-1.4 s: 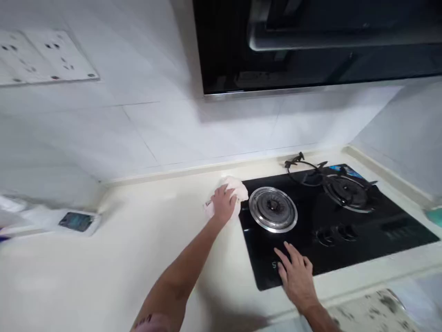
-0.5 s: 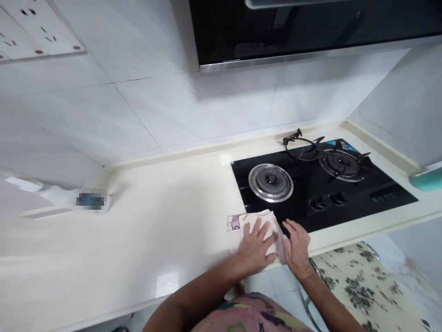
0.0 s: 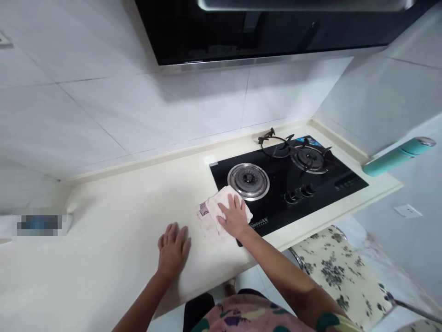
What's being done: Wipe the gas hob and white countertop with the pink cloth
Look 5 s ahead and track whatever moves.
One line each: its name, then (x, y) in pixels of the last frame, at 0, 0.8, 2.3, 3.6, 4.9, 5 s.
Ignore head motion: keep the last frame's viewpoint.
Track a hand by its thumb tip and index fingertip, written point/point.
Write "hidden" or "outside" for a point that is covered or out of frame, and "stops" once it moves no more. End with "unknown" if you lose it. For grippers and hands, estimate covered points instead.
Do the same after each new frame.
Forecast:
pink cloth: (222, 214) (274, 183) (239, 160) (240, 222) (273, 212) (274, 209)
right hand: (218, 217)/(219, 204) (269, 171)/(269, 168) (235, 159)/(232, 155) (233, 226)/(232, 212) (269, 211)/(268, 202) (269, 207)/(271, 196)

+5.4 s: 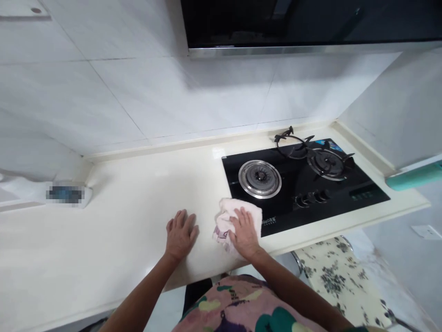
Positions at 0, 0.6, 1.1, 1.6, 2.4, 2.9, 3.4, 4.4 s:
pink cloth: (238, 223) (300, 222) (205, 256) (126, 280) (105, 299) (27, 327) (85, 306) (53, 297)
left hand: (194, 226)/(193, 216) (195, 226)/(194, 216) (162, 268)/(163, 252) (135, 286)/(125, 267) (106, 329)/(102, 296) outside/(31, 310) (103, 308)/(87, 291) (67, 284)/(59, 272)
right hand: (231, 231)/(229, 219) (293, 225)/(302, 216) (197, 269)/(201, 251) (161, 260)/(160, 248) (205, 239)/(213, 224) (205, 238)/(212, 223) (205, 240)/(212, 220) unknown

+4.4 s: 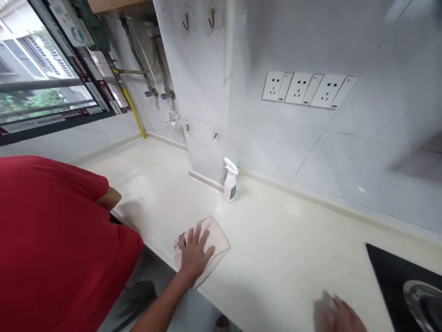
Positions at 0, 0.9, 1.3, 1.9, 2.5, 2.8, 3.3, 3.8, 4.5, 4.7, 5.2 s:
pink cloth: (202, 249) (203, 249) (201, 245) (204, 241) stops
white spray bottle: (230, 183) (243, 199) (314, 282) outside outside outside outside outside outside outside outside
left hand: (211, 247)/(209, 233) (206, 243)/(206, 232) (207, 239)/(205, 229) (212, 238)/(207, 225) (212, 237)/(207, 226) (213, 237)/(208, 226) (213, 236)/(208, 224) (213, 237)/(208, 226) stops

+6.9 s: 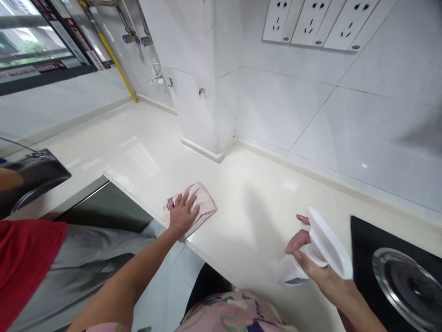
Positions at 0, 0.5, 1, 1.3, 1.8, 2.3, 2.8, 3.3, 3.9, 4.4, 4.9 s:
pink cloth: (191, 209) (190, 210) (190, 211) (189, 212) (189, 214) (188, 215) (189, 213) (229, 233) (231, 239) (254, 256) (271, 279)
white spray bottle: (309, 255) (282, 242) (266, 229) (221, 194) (171, 155) (166, 156) (171, 155) stops
left hand: (197, 207)/(195, 198) (197, 208)/(195, 198) (196, 209)/(195, 199) (195, 210)/(195, 200) (197, 212)/(195, 201) (193, 210)/(193, 200) (195, 214)/(196, 206) (226, 244)/(234, 231) (211, 236)/(218, 230) (217, 238)/(226, 234) (213, 229)/(220, 223)
right hand: (292, 248)/(291, 241) (270, 231)/(272, 226) (259, 219)/(263, 210) unknown

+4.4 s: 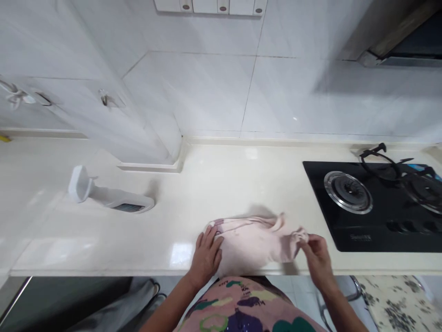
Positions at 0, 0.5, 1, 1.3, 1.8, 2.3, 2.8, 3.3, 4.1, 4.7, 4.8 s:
pink cloth: (256, 243) (275, 249) (245, 208) (206, 218) (285, 207) (214, 214) (295, 235) (266, 170) (196, 172) (193, 206) (202, 194)
left hand: (217, 250)/(223, 239) (209, 243)/(212, 232) (191, 242)/(191, 231) (190, 242)/(188, 232) (191, 242)/(189, 232) (191, 242)/(188, 231) (187, 242)/(186, 231) (170, 237)/(164, 228) stops
right hand: (301, 241)/(305, 241) (275, 237)/(290, 226) (248, 190)/(249, 177) (203, 213)/(196, 201) (281, 202)/(289, 195) (203, 218)/(203, 204) (292, 226)/(300, 210) (261, 159)/(267, 155) (186, 159)/(186, 155) (185, 202)/(178, 194) (192, 181)/(187, 175)

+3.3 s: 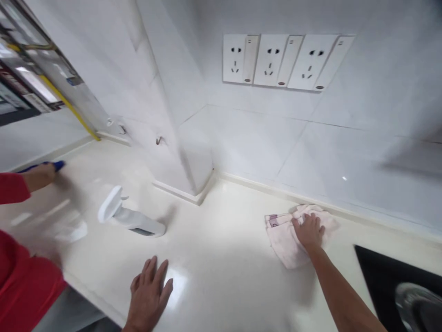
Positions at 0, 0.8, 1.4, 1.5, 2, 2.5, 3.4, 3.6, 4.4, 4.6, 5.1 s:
pink cloth: (298, 234) (217, 209) (201, 251) (215, 238) (202, 236) (216, 215) (270, 232) (219, 251) (293, 241) (337, 276) (247, 250)
left hand: (166, 280)/(165, 263) (166, 285)/(166, 266) (166, 284)/(164, 266) (166, 284)/(164, 266) (166, 284)/(163, 266) (166, 282)/(163, 265) (172, 319)/(165, 297) (173, 318)/(166, 295) (177, 306)/(169, 291) (177, 306)/(170, 292) (176, 310)/(171, 294)
right hand: (294, 219)/(304, 215) (211, 192)/(213, 187) (195, 242)/(191, 229) (210, 218)/(207, 209) (197, 229)/(198, 214) (216, 203)/(217, 193) (263, 216)/(268, 206) (211, 228)/(213, 213) (298, 229)/(301, 220) (337, 263)/(343, 252) (243, 240)/(251, 226)

